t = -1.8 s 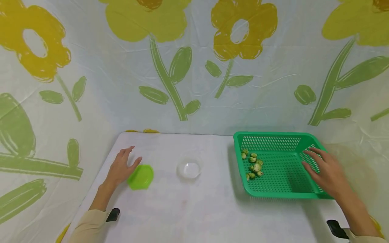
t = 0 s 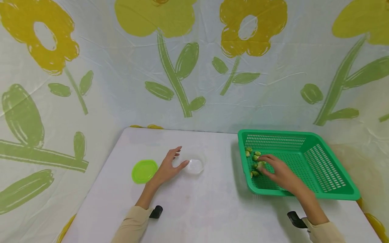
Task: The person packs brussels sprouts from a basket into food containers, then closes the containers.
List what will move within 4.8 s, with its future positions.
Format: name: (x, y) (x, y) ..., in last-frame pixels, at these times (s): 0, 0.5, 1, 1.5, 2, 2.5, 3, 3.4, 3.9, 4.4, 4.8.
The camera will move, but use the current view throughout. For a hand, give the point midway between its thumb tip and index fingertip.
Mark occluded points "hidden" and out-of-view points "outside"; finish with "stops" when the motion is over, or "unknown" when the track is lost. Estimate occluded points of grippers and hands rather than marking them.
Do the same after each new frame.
small green brussels sprout: (252, 175) hidden hidden hidden hidden hidden (256, 160) (255, 150) (245, 146) (232, 145) (220, 143)
left hand: (185, 155) (189, 158) (192, 161) stops
right hand: (260, 167) (253, 172) (249, 175) (250, 178) (251, 179) (252, 175) (257, 162) (257, 151) (247, 147) (233, 145) (221, 144)

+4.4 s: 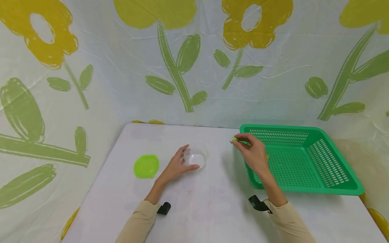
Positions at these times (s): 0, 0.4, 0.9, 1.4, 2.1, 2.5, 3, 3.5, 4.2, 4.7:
small green brussels sprout: (234, 140) (222, 138) (211, 141) (201, 145) (193, 149) (191, 153) (191, 156) (190, 158) stops
right hand: (236, 140) (223, 139) (211, 140) (201, 145) (193, 150) (191, 154) (190, 155) (188, 157) (189, 160) (194, 160)

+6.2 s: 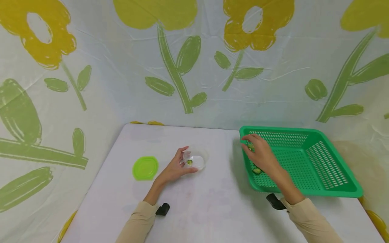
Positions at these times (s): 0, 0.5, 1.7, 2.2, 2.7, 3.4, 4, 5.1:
large pale brussels sprout: hidden hidden (262, 162) (263, 161) (260, 156) (255, 145) (239, 141) (204, 148)
right hand: (242, 144) (256, 151) (260, 164) (260, 164) (261, 157) (256, 145) (238, 141) (203, 149)

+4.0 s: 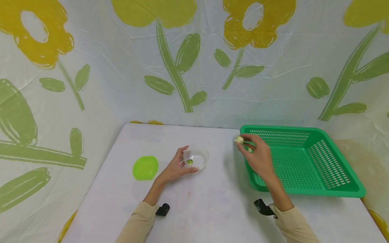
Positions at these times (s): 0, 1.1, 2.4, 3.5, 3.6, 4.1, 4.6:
large pale brussels sprout: (239, 140) (204, 148) (195, 155) stops
right hand: (239, 141) (204, 149) (193, 157) (195, 158) (196, 158) (202, 155) (214, 150)

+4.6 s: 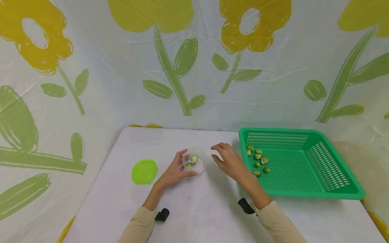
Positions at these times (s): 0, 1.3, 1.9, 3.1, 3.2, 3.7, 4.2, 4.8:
small dark green brussels sprout: (266, 170) hidden hidden (267, 169) (267, 169) (266, 166) (265, 158) (261, 150)
right hand: (212, 154) (250, 152) (259, 159) (265, 171) (265, 171) (265, 167) (264, 160) (261, 152)

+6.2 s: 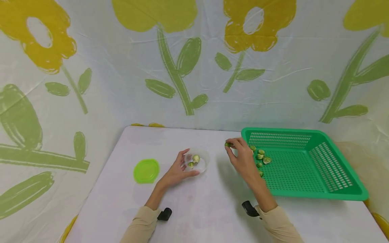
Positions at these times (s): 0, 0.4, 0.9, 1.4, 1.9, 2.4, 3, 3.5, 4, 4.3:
small dark green brussels sprout: (227, 144) (218, 147) (207, 153) (202, 158) (200, 160) (199, 163) (197, 165) stops
right hand: (227, 146) (217, 148) (206, 155) (200, 161) (199, 164) (198, 166) (196, 168) (197, 166) (200, 163) (205, 161)

